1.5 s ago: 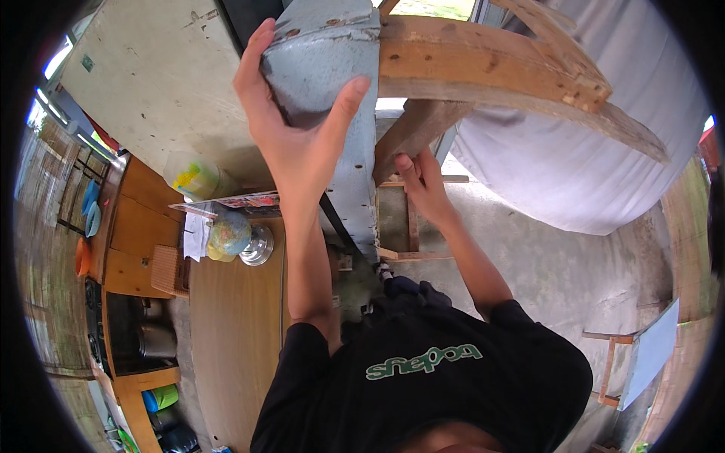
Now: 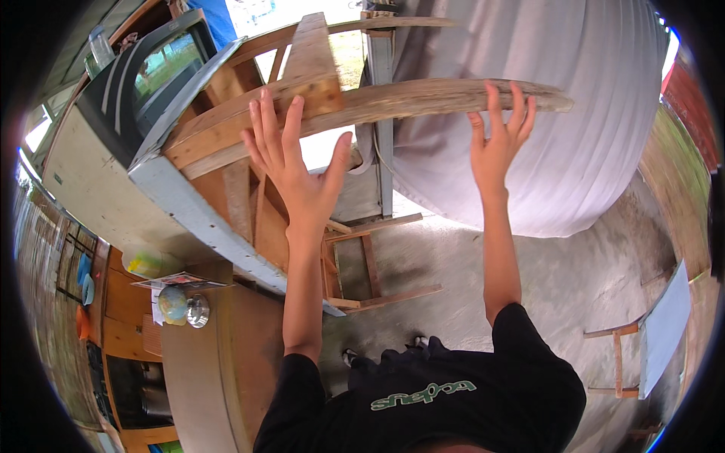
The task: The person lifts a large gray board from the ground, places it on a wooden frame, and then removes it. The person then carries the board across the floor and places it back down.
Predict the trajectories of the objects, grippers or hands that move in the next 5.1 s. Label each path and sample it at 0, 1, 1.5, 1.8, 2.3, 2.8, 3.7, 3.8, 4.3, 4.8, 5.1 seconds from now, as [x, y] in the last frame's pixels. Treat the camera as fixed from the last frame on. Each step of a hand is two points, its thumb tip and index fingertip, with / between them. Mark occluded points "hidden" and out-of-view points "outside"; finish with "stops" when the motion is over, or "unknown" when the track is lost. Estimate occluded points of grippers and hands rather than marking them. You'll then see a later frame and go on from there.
wooden table with gray top and ribbed underside: [244, 204] [442, 145] [533, 65] [527, 54] [478, 44] [434, 34] [420, 35] [420, 36] [411, 34] [418, 37] [418, 38]
left hand: [350, 137]/[300, 98] [515, 106]/[513, 93] [567, 112]/[544, 108] [554, 102]/[552, 103] [423, 57]/[413, 52] [384, 19]/[365, 22] [378, 16]/[364, 28] [377, 16]/[363, 29] [375, 20]/[360, 29] [373, 27]/[360, 34] [369, 28]/[355, 33]
right hand: [474, 111]/[485, 87] [541, 120]/[539, 102] [518, 90]/[515, 76] [473, 45]/[465, 36] [438, 30]/[429, 24] [434, 28]/[428, 24] [434, 33]/[430, 29] stops

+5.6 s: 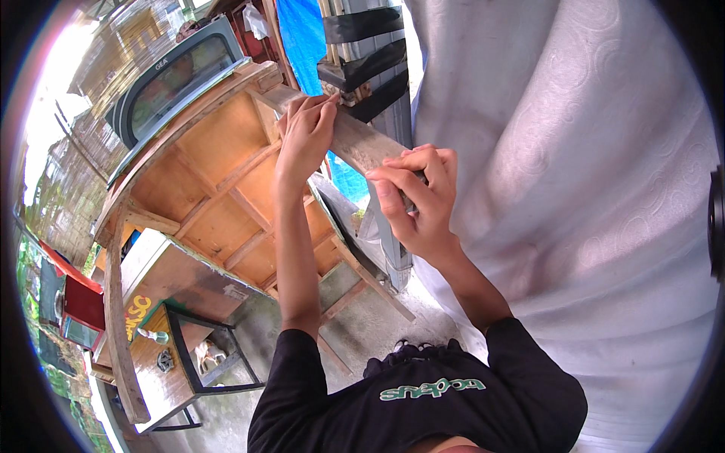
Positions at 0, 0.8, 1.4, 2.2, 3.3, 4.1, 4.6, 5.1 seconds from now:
wooden table with gray top and ribbed underside: [238, 198] [238, 197] [239, 198] [251, 222] [258, 268] stops
left hand: [329, 107]/[337, 100] [327, 112]/[329, 97] [326, 111]/[329, 92] [145, 389]/[116, 387] outside outside outside outside
right hand: [380, 181]/[373, 176] [381, 183]/[376, 179] [379, 182]/[378, 175] [359, 139]/[352, 128] outside outside outside unknown

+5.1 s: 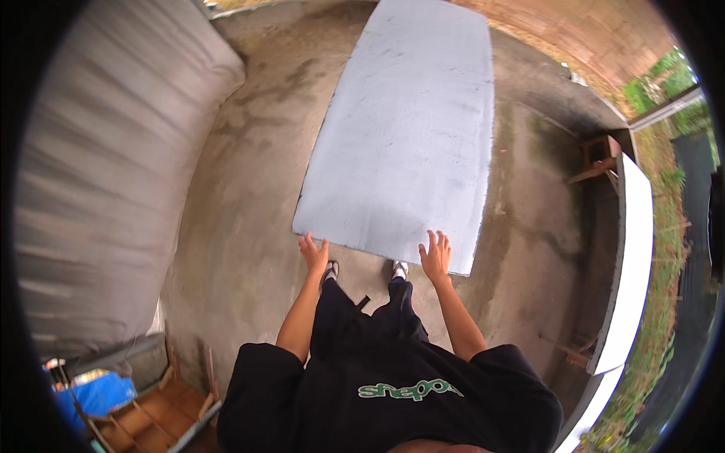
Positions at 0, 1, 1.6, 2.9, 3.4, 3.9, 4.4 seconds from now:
large gray board-topped table: [408, 125] [408, 125] [403, 144] [405, 131] [381, 128] [376, 135] [355, 176]
left hand: [326, 240]/[307, 232] [304, 216]/[294, 213] [310, 189]/[299, 182] [331, 176]/[332, 181] [308, 178]/[311, 184] [307, 174]/[306, 181] [293, 208]/[298, 213]
right hand: [419, 246]/[428, 229] [407, 264]/[424, 267] [382, 242]/[394, 253] [355, 237]/[359, 250] [325, 235]/[328, 247] [323, 240]/[327, 249] [305, 270]/[315, 280]

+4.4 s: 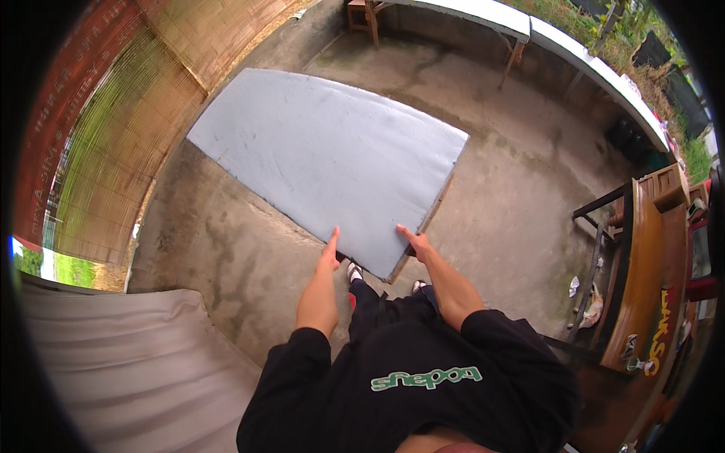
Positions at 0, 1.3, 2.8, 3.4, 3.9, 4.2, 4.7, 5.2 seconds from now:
large gray board-topped table: [328, 156] [400, 264] [416, 330] [410, 327] [417, 309] stops
left hand: [338, 225]/[343, 235] [406, 372]/[404, 366] [403, 440]/[401, 430] [396, 436]/[388, 429] [335, 419]/[333, 410] [293, 409]/[294, 402] [263, 354]/[262, 352] [271, 253]/[271, 245]
right hand: [399, 226]/[411, 233] [462, 376]/[464, 373] [449, 447]/[453, 440] [447, 447]/[450, 439] [428, 443]/[445, 443] [375, 424]/[386, 419] [357, 369]/[365, 364] [337, 330]/[344, 332]

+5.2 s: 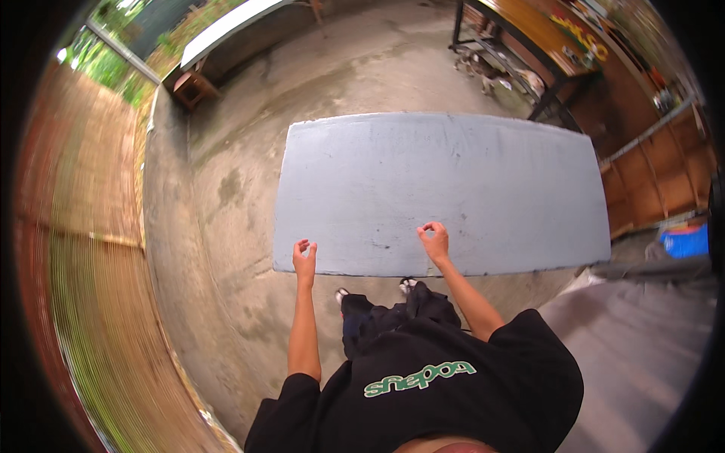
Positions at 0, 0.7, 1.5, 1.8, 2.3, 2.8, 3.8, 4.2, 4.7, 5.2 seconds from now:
large gray board-topped table: [442, 190] [442, 205] [448, 225] [466, 254] [458, 260] [463, 273] [459, 278] [467, 307] [462, 321] [462, 321]
left hand: [313, 243]/[305, 241] [308, 237]/[305, 234] [321, 289]/[323, 291] [342, 350]/[343, 346] [305, 305]/[304, 298] [315, 292]/[310, 279] [319, 288]/[325, 290] [339, 335]/[341, 337] [321, 329]/[323, 321] [317, 286]/[325, 281]
right hand: [419, 231]/[424, 228] [353, 270]/[374, 286] [360, 310]/[368, 310] [391, 361]/[399, 361] [393, 367]/[408, 380] [366, 377]/[380, 395] [374, 388]/[370, 379] [399, 415]/[394, 407] [372, 394]/[385, 406] [355, 341]/[366, 344]

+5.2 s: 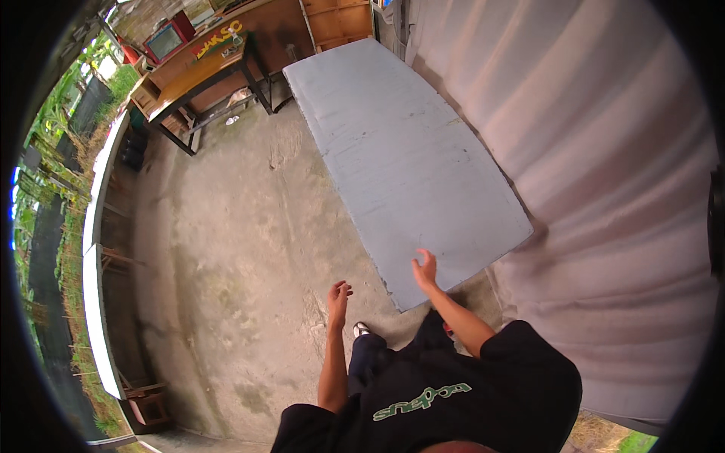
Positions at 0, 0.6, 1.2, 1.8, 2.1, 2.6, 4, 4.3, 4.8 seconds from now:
large gray board-topped table: [402, 164] [402, 164] [402, 164] [402, 164] [402, 164] [376, 137] [374, 107] stops
left hand: [345, 284]/[344, 281] [297, 224]/[301, 225] [265, 132]/[270, 136] [304, 79]/[307, 81] [321, 70]/[323, 71] [341, 73]/[346, 73] [351, 52]/[352, 61] [345, 56]/[349, 64] [320, 65]/[326, 70]
right hand: [411, 259]/[416, 249] [367, 217]/[371, 212] [313, 125]/[317, 123] [332, 119]/[338, 121] [334, 110]/[340, 112] [306, 115]/[305, 123] [311, 76]/[307, 93] [307, 76]/[304, 93] [310, 86]/[308, 106]

